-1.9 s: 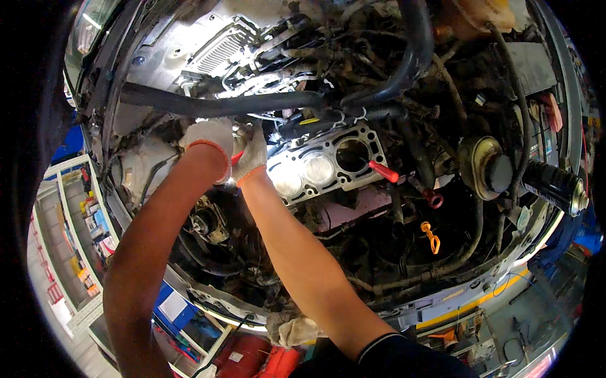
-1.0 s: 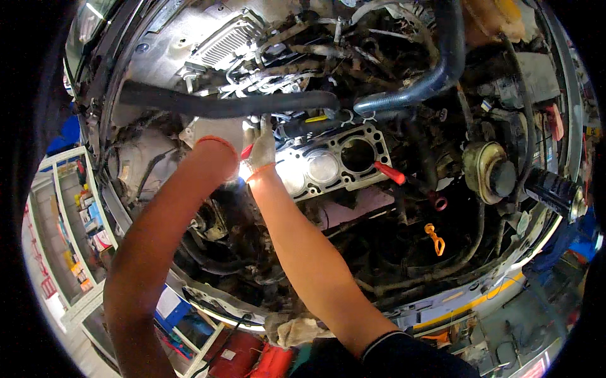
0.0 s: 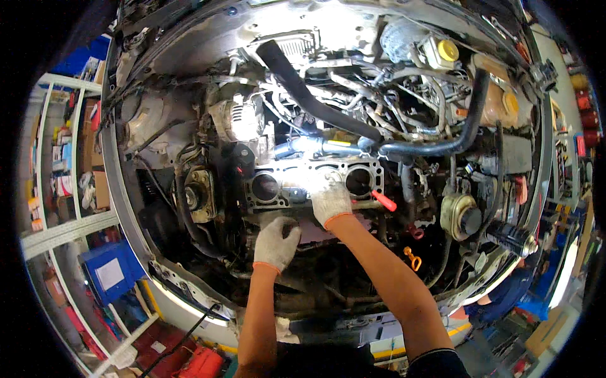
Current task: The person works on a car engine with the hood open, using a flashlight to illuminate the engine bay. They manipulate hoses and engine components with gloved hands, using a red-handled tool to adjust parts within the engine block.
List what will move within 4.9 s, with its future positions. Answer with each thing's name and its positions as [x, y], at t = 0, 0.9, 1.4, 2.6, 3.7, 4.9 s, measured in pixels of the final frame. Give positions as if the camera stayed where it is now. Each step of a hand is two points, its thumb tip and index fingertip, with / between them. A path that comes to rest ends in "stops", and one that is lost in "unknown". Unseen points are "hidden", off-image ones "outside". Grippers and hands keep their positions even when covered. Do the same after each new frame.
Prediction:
black branched coolant hose assembly: [371, 148] [375, 148] [369, 132] [379, 145] stops
red-handled pliers: [301, 193] [318, 185] stops
left hand: [295, 228]/[289, 221] [326, 150]/[325, 148] [323, 142]/[326, 135] [323, 151]/[326, 141] [339, 146]/[331, 139] [336, 146]/[327, 135]
right hand: [318, 194]/[318, 193] [381, 155]/[387, 149] [366, 142]/[380, 133] [387, 133]/[390, 132] [388, 134]/[399, 137] [404, 188]/[416, 187]

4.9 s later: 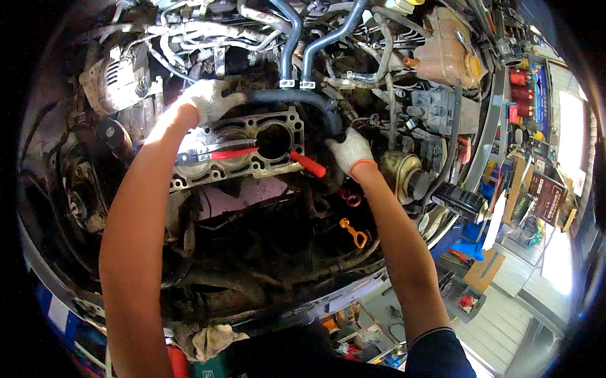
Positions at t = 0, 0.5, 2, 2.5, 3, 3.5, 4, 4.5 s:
left hand: [242, 98]/[229, 84] [241, 99]/[223, 95] [242, 110]/[222, 93] [244, 107]/[220, 98] [244, 108]/[222, 97] [240, 109]/[219, 98] [241, 111]/[220, 97] [247, 111]/[224, 98]
right hand: [328, 144]/[341, 142] [340, 161]/[355, 151] [332, 95]/[336, 80] [303, 62]/[312, 68] [305, 71]/[313, 72] [342, 56]/[338, 50] [263, 40]/[273, 17] [253, 32]/[251, 20]

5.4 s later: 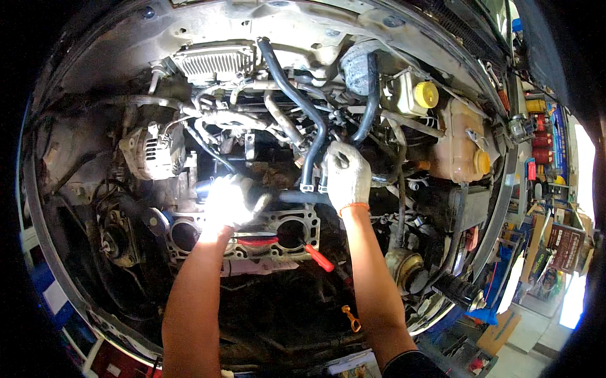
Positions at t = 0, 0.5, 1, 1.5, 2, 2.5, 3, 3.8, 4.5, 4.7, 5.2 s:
left hand: [266, 197]/[249, 186] [266, 201]/[248, 184] [268, 203]/[248, 186] [269, 204]/[250, 186] [269, 203]/[250, 186] [271, 204]/[252, 186] [268, 204]/[249, 185] [266, 175]/[259, 160] [292, 146]/[284, 145] [287, 144]/[281, 144] [286, 136]/[277, 131]
right hand: [333, 155]/[334, 148] [311, 125]/[327, 119] [301, 123]/[314, 120] [295, 127]/[307, 134] [312, 113]/[323, 91] [296, 116]/[306, 116] [320, 118]/[330, 109] [325, 132]/[336, 134] [325, 132]/[321, 122] [329, 133]/[330, 125] [331, 131]/[332, 124]

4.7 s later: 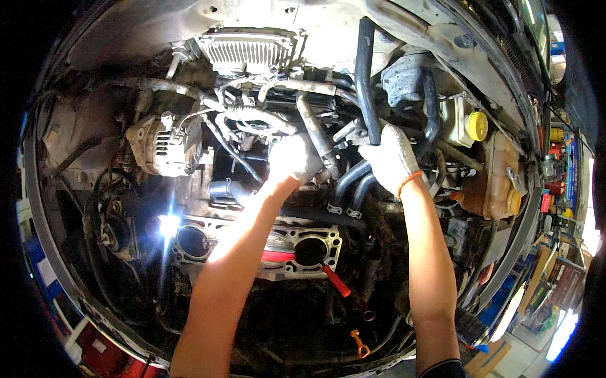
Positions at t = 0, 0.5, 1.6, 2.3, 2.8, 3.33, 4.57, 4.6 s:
left hand: [312, 151]/[304, 150] [312, 143]/[302, 136] [256, 187]/[252, 171] [226, 226]/[221, 207] [283, 199]/[266, 195] [274, 200]/[263, 198] stops
right hand: [361, 147]/[363, 138] [364, 145]/[366, 137] [343, 147]/[344, 139] [290, 214]/[296, 197] [359, 208]/[360, 197] [350, 231]/[357, 215] outside outside

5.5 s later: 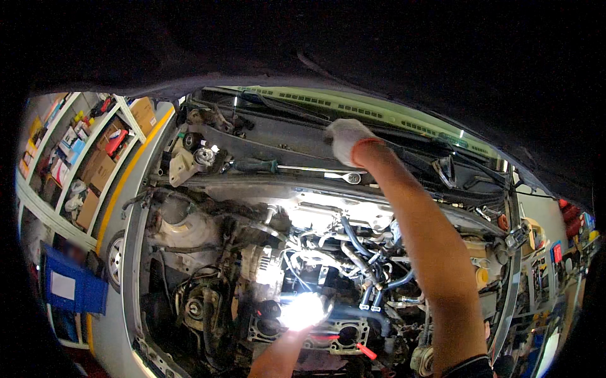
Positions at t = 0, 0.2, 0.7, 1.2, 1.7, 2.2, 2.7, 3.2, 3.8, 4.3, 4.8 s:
small metal bolt: hidden hidden hidden [408, 275] [341, 295] hidden hidden hidden hidden hidden hidden
left hand: [331, 303]/[322, 304] [330, 303]/[322, 304] [330, 303]/[322, 303] [326, 298]/[321, 289] [354, 297]/[351, 290] [351, 297]/[342, 293] [350, 292]/[347, 287] [347, 294]/[348, 291] [346, 290]/[344, 288] [351, 293]/[349, 290] [352, 295]/[352, 292]
right hand: [342, 149]/[338, 147] [374, 169]/[375, 167] [371, 162]/[365, 155] [388, 275]/[387, 275] [367, 293]/[368, 294] [385, 313]/[386, 309] [378, 312]/[385, 303] stops

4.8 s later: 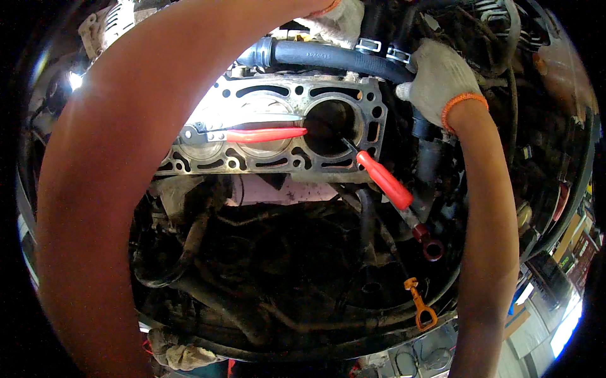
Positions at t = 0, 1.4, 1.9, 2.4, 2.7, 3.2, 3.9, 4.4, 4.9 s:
left hand: [341, 41]/[340, 39] [335, 42]/[340, 40] [339, 51]/[339, 46] [336, 44]/[324, 36] [321, 44]/[310, 40] [345, 49]/[350, 49] [339, 47]/[331, 40] [348, 47]/[365, 49] [320, 34]/[324, 40]

